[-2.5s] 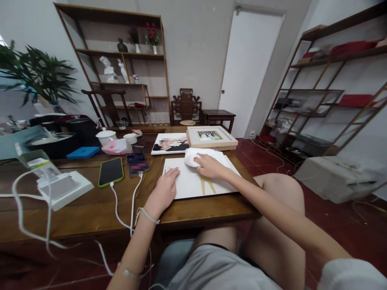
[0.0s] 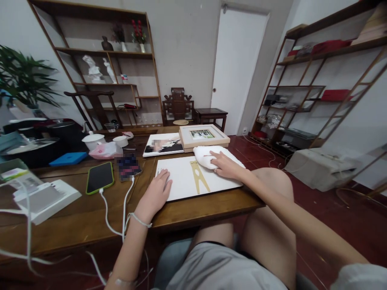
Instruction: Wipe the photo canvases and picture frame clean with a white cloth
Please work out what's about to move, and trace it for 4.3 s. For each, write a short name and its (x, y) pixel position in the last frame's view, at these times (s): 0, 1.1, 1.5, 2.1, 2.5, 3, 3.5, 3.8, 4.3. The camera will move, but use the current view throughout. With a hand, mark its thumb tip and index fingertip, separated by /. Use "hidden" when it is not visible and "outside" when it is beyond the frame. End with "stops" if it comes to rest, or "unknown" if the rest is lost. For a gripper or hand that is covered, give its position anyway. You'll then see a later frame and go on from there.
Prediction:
white cloth: (213, 159) (212, 160) (227, 180) (214, 160) (228, 178) (214, 158) (217, 172) (207, 156) (224, 183)
right hand: (218, 170)/(212, 169) (206, 171)/(211, 172) (228, 203)/(232, 203) (208, 170)/(208, 170) (224, 197)/(219, 192) (207, 166)/(208, 168) (217, 181)/(222, 184) (200, 159)/(203, 162) (220, 197)/(225, 200)

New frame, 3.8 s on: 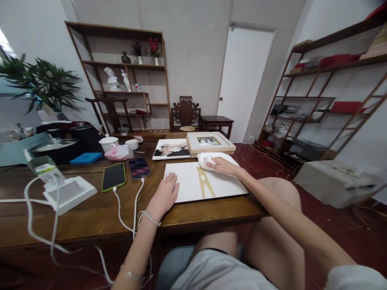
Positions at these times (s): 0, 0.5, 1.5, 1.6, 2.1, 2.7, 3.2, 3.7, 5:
white cloth: (214, 161) (231, 188) (217, 188) (218, 177) (202, 162) (204, 178) (197, 171) (205, 173) (184, 162)
right hand: (207, 164)/(210, 167) (227, 201)/(231, 205) (214, 202)/(216, 205) (211, 185)/(217, 191) (190, 164)/(197, 169) (193, 193)/(195, 192) (188, 184)/(186, 185) (197, 181)/(193, 183) (170, 169)/(176, 169)

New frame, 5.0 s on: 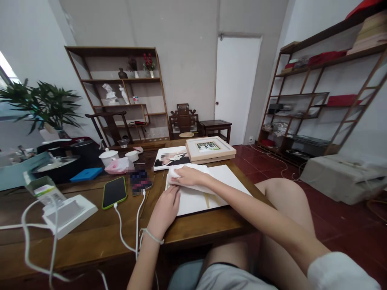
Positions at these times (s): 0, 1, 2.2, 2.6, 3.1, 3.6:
white cloth: (184, 172) (236, 175) (244, 176) (237, 175) (199, 195) (263, 135)
dark wedding photo canvas with white back: (204, 189) (204, 189) (206, 189) (206, 187) (207, 195) (211, 157)
left hand: (180, 193)/(183, 188) (180, 194)/(181, 188) (175, 188)/(171, 184) (171, 182)/(166, 174) (174, 192)/(162, 173) (175, 186)/(155, 170)
right hand: (171, 180)/(177, 180) (238, 182)/(239, 186) (245, 183)/(241, 185) (238, 187)/(236, 190) (201, 217)/(192, 215) (232, 143)/(238, 134)

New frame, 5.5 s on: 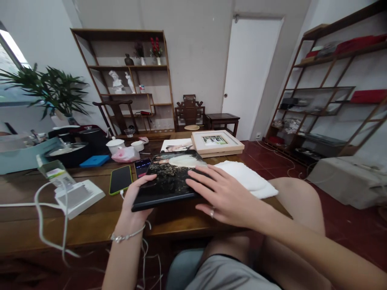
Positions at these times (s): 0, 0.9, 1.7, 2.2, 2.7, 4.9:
dark wedding photo canvas with white back: (174, 177) (175, 187) (175, 179) (165, 161) (167, 159) (171, 159)
left hand: (156, 178)/(158, 174) (155, 180)/(149, 186) (162, 141)/(163, 144) unknown
right hand: (200, 204)/(187, 184) (192, 204)/(176, 196) (185, 201)/(171, 192) (177, 170)/(164, 167) (172, 168)/(167, 160) (179, 159)/(179, 155)

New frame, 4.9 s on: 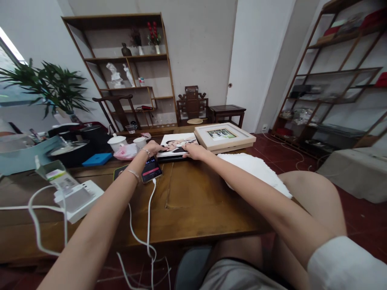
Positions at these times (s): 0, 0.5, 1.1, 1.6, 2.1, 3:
dark wedding photo canvas with white back: (175, 157) (177, 156) (179, 155) (183, 153) stops

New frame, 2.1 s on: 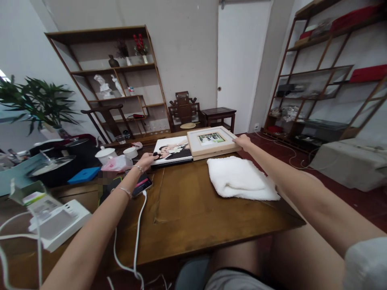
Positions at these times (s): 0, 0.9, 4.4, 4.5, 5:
white cloth: (239, 177) (239, 177) (252, 177) (252, 179) (260, 178)
light wooden picture frame: (212, 139) (212, 137) hidden (181, 210) (194, 194)
left hand: (160, 154)/(160, 154) (196, 144)/(191, 143) unknown

